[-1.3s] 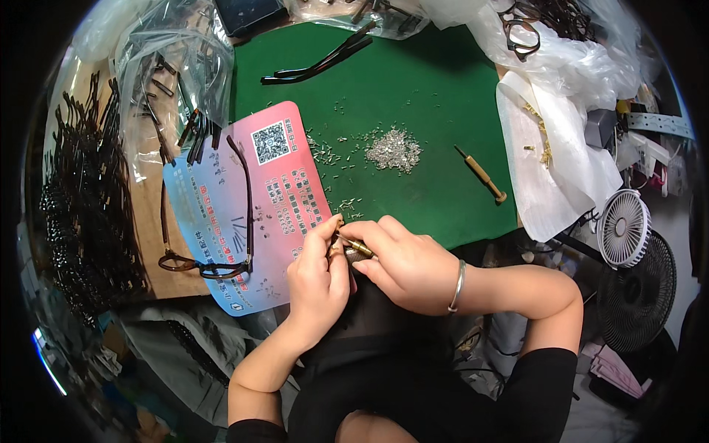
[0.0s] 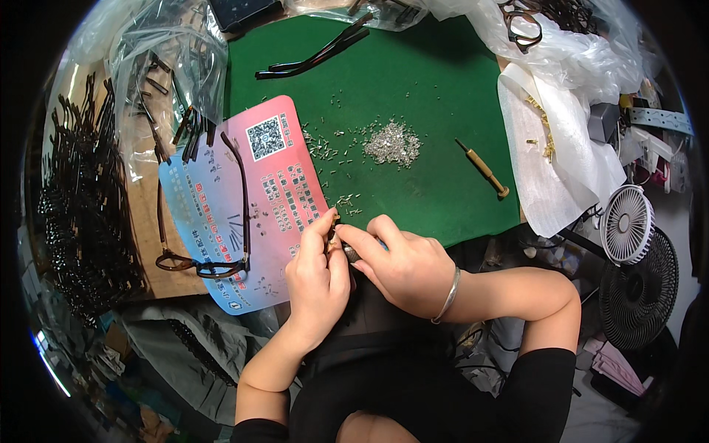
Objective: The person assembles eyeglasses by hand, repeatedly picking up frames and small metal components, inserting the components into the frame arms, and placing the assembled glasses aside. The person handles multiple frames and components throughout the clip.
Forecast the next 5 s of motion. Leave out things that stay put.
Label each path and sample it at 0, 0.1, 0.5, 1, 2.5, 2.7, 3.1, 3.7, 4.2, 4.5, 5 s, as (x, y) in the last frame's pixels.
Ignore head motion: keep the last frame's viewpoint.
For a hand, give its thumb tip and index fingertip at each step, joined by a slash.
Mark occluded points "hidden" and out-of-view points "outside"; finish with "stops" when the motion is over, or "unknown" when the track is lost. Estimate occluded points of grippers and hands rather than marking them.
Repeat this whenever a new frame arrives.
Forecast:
brass-tipped screwdriver with green handle: (363, 250) (363, 251) (366, 251) hidden (356, 245) (355, 250) (368, 252) (358, 238) (395, 225) (389, 229) (390, 231)
pair of dark eyeglass arms with gold hinges: (331, 239) (331, 240) (323, 243) (221, 293) (324, 239) (329, 238) (328, 239) (329, 236) (311, 243) (307, 243) (315, 246)
left hand: (333, 247)/(330, 215) (332, 246)/(330, 215) (330, 239)/(329, 214) (273, 273)/(275, 266) (330, 234)/(330, 209) (331, 236)/(331, 208) (329, 238)/(330, 204) (326, 239)/(329, 204) (323, 232)/(329, 209) (318, 231)/(328, 209) (325, 235)/(332, 211)
right hand: (363, 262)/(346, 231) (364, 259)/(346, 230) (372, 261)/(351, 233) (406, 239)/(389, 213) (361, 259)/(350, 233) (362, 256)/(350, 230) (354, 239)/(338, 229) (351, 247)/(347, 230) (381, 241)/(375, 209) (381, 244)/(379, 211) (383, 248)/(380, 214)

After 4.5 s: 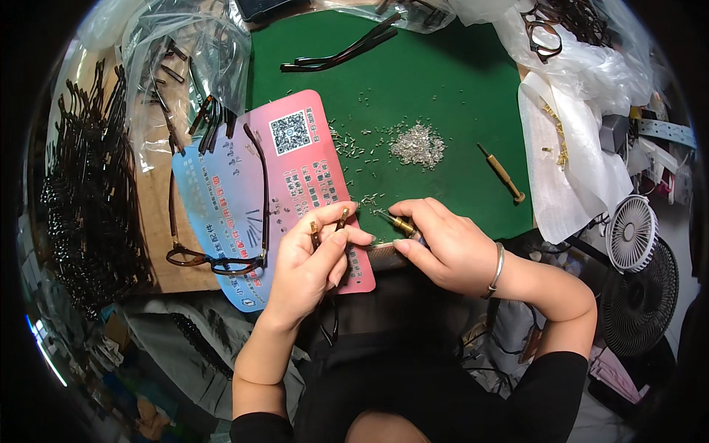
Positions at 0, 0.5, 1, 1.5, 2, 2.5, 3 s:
brass-tipped screwdriver with green handle: (410, 229) (410, 232) (383, 246) (385, 248) (377, 250) (387, 265) (381, 241)
pair of dark eyeglass arms with gold hinges: (328, 241) (336, 245) (340, 247) (345, 246) (352, 250) (352, 251) (348, 244)
left hand: (340, 229)/(349, 207) (347, 234)/(354, 210) (351, 236)/(352, 212) stops
right hand: (402, 245)/(400, 212) (404, 248)/(401, 214) (389, 260)/(368, 232) (387, 259)/(368, 232) (384, 268)/(371, 236) (383, 252)/(361, 235) (380, 252)/(375, 233)

